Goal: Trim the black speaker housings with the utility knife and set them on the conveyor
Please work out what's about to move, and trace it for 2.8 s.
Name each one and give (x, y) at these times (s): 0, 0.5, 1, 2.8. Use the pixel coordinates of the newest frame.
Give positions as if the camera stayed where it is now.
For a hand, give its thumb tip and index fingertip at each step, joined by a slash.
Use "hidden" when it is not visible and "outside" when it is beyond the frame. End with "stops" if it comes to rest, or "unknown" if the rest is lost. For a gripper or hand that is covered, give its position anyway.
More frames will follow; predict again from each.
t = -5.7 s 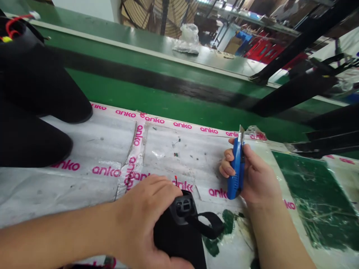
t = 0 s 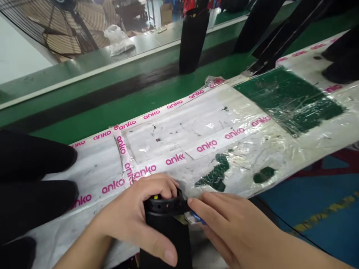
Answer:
blue utility knife: (194, 217) (201, 212) (208, 208) hidden
black speaker housing: (165, 235) (178, 227) (187, 220) (185, 245)

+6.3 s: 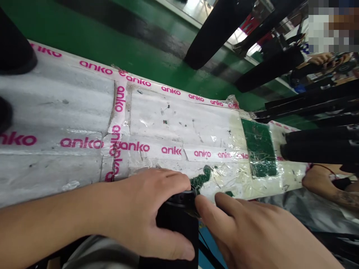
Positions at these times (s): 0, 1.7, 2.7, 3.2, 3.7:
blue utility knife: hidden hidden (178, 217) (214, 211) (245, 205)
black speaker housing: (175, 232) (150, 253) (153, 242) (158, 248) (157, 246)
left hand: (191, 259)/(180, 206) (177, 249)/(165, 210) outside/(166, 208) (189, 257)/(172, 210) outside/(166, 213)

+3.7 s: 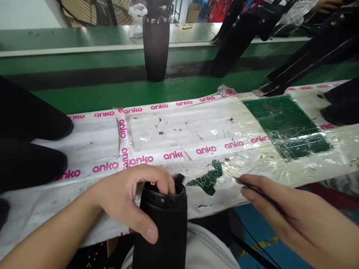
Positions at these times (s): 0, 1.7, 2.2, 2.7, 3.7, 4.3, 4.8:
blue utility knife: (255, 191) hidden hidden (215, 154) (223, 158) (224, 159) (214, 207)
black speaker housing: (162, 232) (97, 38) (65, 83) stops
black speaker housing: (156, 45) (156, 45) (148, 22) (254, 194) (183, 200) (180, 207) (173, 240)
left hand: (159, 246)/(158, 202) (108, 66)/(89, 47) (146, 48)/(137, 44) (206, 143)/(172, 115) (192, 188)/(174, 158) (189, 188)/(171, 159) (196, 253)/(175, 193)

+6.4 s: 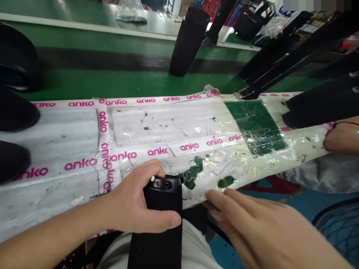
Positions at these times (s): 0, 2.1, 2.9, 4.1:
blue utility knife: hidden (212, 207) (207, 210) (179, 196)
black speaker housing: (158, 228) (170, 219) (145, 240) (153, 228)
left hand: (178, 217)/(156, 187) (157, 198)/(156, 146) (169, 231)/(150, 197) (166, 220)/(161, 188)

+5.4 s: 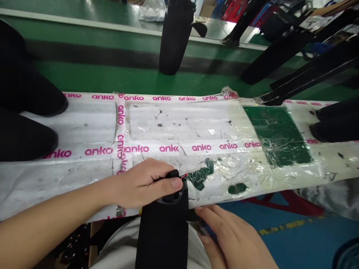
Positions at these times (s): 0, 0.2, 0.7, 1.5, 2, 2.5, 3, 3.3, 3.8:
blue utility knife: (203, 224) (195, 211) (191, 212) (188, 208) (201, 206) (191, 205) (190, 206) (194, 211) (191, 210)
left hand: (185, 183)/(160, 192) (184, 184)/(159, 188) (184, 183)/(162, 188) (190, 174)/(168, 190) (181, 177)/(160, 189) (184, 178)/(161, 186) (190, 177)/(165, 188) stops
right hand: (203, 226)/(191, 208) (210, 210)/(193, 196) (213, 208)/(190, 199) (217, 218)/(197, 208) (223, 204)/(211, 204) (212, 200)/(199, 195) (207, 205)/(199, 195) (210, 209)/(200, 199) (205, 209)/(196, 199)

